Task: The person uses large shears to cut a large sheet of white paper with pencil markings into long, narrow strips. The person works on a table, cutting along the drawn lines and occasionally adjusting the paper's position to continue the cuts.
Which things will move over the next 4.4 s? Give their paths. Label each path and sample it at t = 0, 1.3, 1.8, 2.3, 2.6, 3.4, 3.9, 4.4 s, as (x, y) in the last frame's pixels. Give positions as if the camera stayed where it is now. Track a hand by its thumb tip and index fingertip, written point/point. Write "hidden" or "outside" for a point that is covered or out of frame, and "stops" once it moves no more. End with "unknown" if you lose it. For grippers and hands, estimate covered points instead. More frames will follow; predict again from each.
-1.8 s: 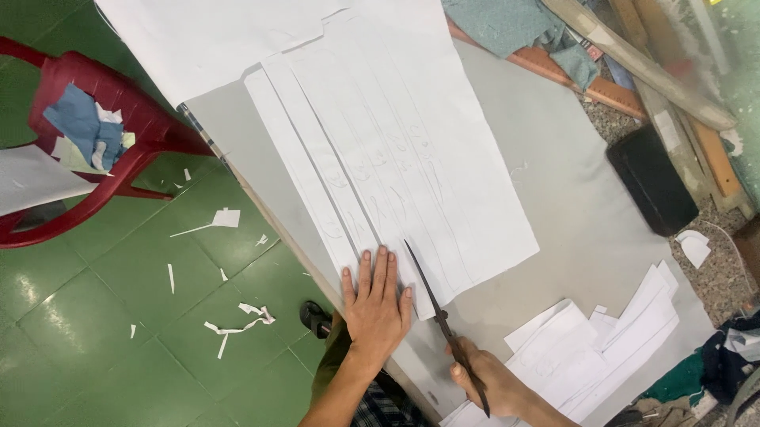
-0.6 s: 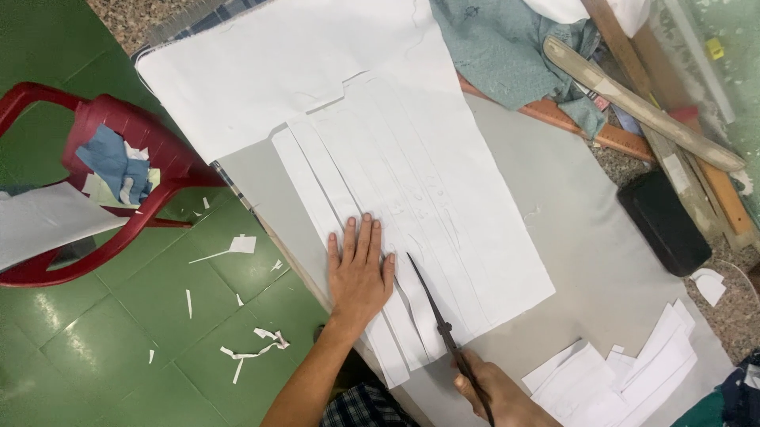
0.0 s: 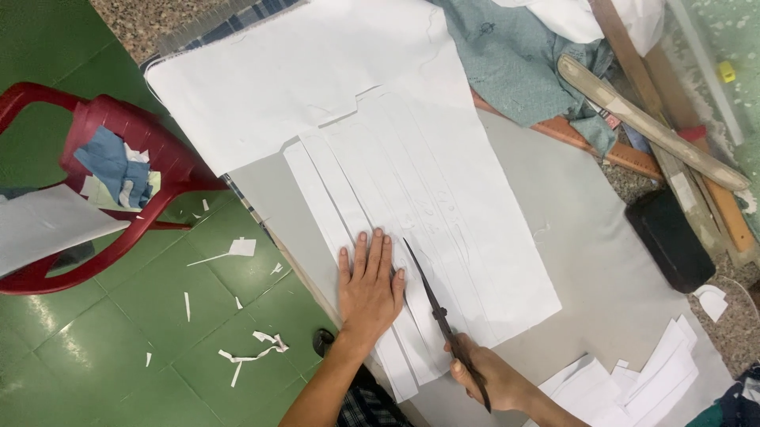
large black shears: (439, 313) (426, 284) (416, 263) (415, 254) (407, 240) (400, 227) (380, 193) (446, 256)
narrow white paper strip: (332, 231) (332, 231) (332, 231) (332, 231) (332, 231) (332, 231) (332, 231) (338, 278)
narrow white paper strip: (353, 219) (353, 219) (353, 219) (353, 219) (353, 219) (353, 219) (353, 219) (357, 257)
left hand: (401, 272)/(388, 236) (371, 214)/(356, 179) (371, 213)/(355, 179) (371, 211)/(354, 177) (361, 191)/(340, 153) (362, 191)/(340, 153) (362, 190)/(340, 153) (344, 193)/(319, 154)
right hand: (451, 361)/(442, 359) (438, 327)/(432, 333) (427, 304)/(424, 309) (421, 293)/(425, 305) (418, 278)/(414, 287) (406, 263)/(412, 277) (386, 228)/(393, 244) (458, 302)/(449, 307)

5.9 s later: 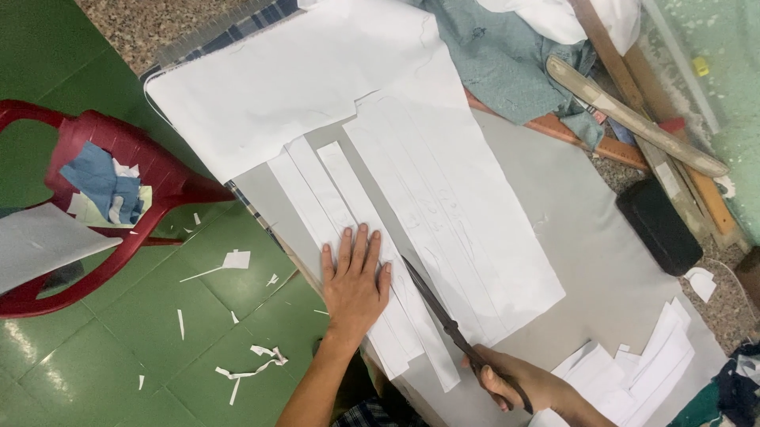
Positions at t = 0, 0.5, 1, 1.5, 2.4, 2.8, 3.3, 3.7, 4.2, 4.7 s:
large black shears: (450, 326) (441, 330) (439, 327) (438, 327) (423, 298) (540, 382) (530, 398) (522, 412) (514, 402) (518, 404)
large white paper sheet: (386, 130) (386, 130) (386, 130) (386, 130) (386, 130) (386, 130) (386, 162) (363, 151) stops
narrow white paper strip: (318, 231) (318, 231) (318, 231) (318, 231) (318, 231) (326, 252) (335, 271) (323, 263) stops
narrow white paper strip: (334, 213) (334, 213) (334, 213) (334, 213) (334, 213) (346, 235) (357, 261) (344, 252) stops
narrow white paper strip: (389, 263) (387, 251) (387, 251) (387, 251) (387, 251) (381, 250) (378, 256) (362, 244) stops
left hand: (388, 264)/(378, 231) (392, 266)/(378, 231) (391, 266)/(377, 232) (390, 265)/(377, 231) (391, 266)/(377, 230) (436, 305)/(418, 264) (476, 387)/(471, 349) (469, 344)/(459, 309) stops
right hand: (481, 369)/(463, 375) (455, 380)/(446, 376) (446, 375)/(445, 372) (450, 373)/(445, 374) (433, 343)/(436, 350) outside/(533, 425) unknown

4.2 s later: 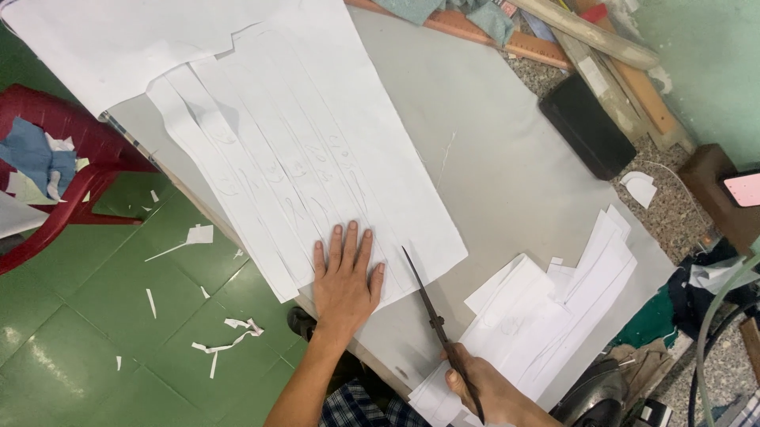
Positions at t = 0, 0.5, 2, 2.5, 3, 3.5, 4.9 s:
large black shears: (436, 321) (438, 322) (410, 257) (406, 253) (397, 232) (395, 224) (361, 161)
left hand: (382, 266)/(368, 230) (382, 265)/(368, 229) (349, 191)/(334, 155) (345, 181)/(335, 147) (341, 179)/(325, 142) (342, 180)/(325, 143) (303, 106)/(289, 70)
right hand: (449, 373)/(436, 360) (449, 370)/(449, 375) (419, 302)/(422, 312) (413, 294)/(416, 307) (404, 271)/(414, 283) (398, 264)/(411, 278) (362, 191)/(372, 204)

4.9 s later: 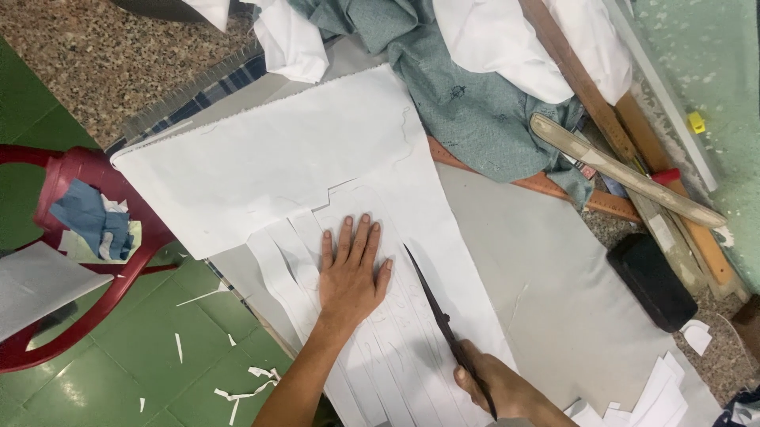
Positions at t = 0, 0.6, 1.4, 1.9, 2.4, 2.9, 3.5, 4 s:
large black shears: (443, 319) (432, 298) (414, 265) (418, 267) (418, 252) (462, 324) (430, 299) (429, 298)
left hand: (390, 262)/(378, 223) (389, 261)/(376, 222) (391, 263)/(368, 221) (391, 263)/(368, 221) (391, 263)/(370, 222) (402, 272)/(383, 226) stops
right hand: (452, 370)/(449, 358) (439, 344)/(447, 349) (421, 310)/(429, 317) (423, 310)/(433, 319) (433, 294)/(435, 302) (487, 365)/(474, 368) (445, 345)/(439, 344) (435, 344)/(441, 344)

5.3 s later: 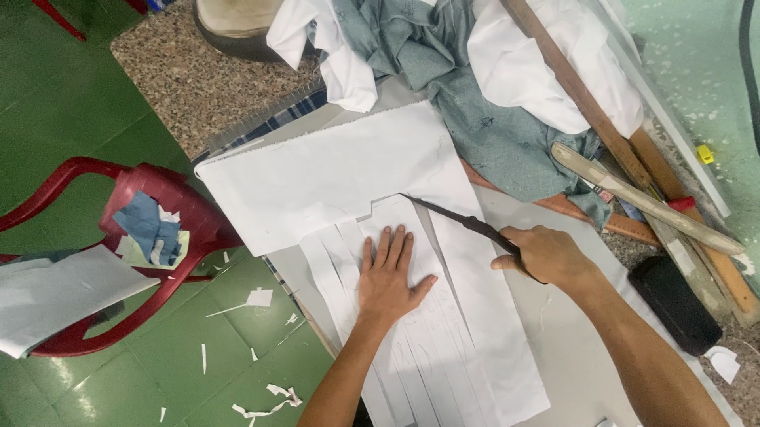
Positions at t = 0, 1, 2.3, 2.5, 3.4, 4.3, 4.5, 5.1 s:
large black shears: (471, 223) (576, 324) stops
large white paper sheet: (362, 178) (379, 161) (15, 380) (74, 342) hidden hidden hidden hidden
narrow white paper strip: (341, 320) (341, 320) (341, 320) (341, 320) (341, 320) (344, 285) (396, 126) (388, 167)
narrow white paper strip: (349, 285) (349, 285) (349, 285) (349, 285) (349, 285) (406, 311) (380, 169) (428, 222)
narrow white paper strip: (357, 249) (357, 249) (357, 249) (357, 249) (357, 249) (357, 249) (357, 249) (452, 316)
wide notched white paper strip: (433, 320) (432, 324) (493, 355) (493, 355) (493, 355) (493, 355) (493, 355) (556, 393)
left hand: (436, 279)/(411, 236) (306, 199)/(334, 185) unknown
right hand: (491, 264)/(505, 248) (456, 340)/(497, 331) (77, 415)/(9, 378) (72, 362)/(33, 362) (391, 402)/(395, 385) (425, 360)/(487, 359) (445, 329)/(485, 337) (559, 374)/(552, 374)

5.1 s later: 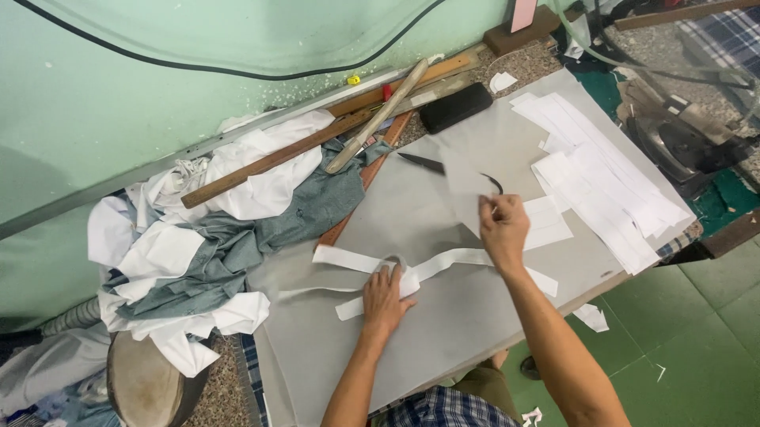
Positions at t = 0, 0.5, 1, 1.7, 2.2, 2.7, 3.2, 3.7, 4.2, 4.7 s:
large black shears: (442, 168) (442, 168) (442, 168) (460, 174) (497, 193) (589, 286) (577, 304) (544, 327) (536, 327) (533, 325)
narrow white paper strip: (315, 291) (305, 283) (294, 270) (294, 270) (294, 270) (294, 270) (294, 270) (294, 270) hidden hidden
narrow white paper strip: (368, 263) (284, 244) (276, 283) (276, 283) (276, 283) (276, 283) (276, 283) hidden hidden hidden
narrow white paper strip: (445, 260) (320, 234) (332, 250) stops
wide notched white paper strip: (493, 208) (478, 192) (378, 328) (381, 319) (384, 319) (402, 317) stops
left hand: (411, 297)/(396, 270) (287, 260)/(263, 249) (304, 316)/(302, 303) (338, 337)/(308, 339) (496, 299)/(458, 302) (520, 355)/(520, 348) (497, 324)/(511, 327) (503, 329)/(510, 329) stops
right hand: (482, 201)/(482, 206) (445, 208)/(447, 210) (464, 318)/(463, 329) (491, 200)/(482, 185) (531, 215)/(513, 200) (626, 283)/(612, 283) (619, 297)/(601, 306) (588, 333)/(577, 342) (580, 332)/(570, 337) (576, 331)/(563, 331)

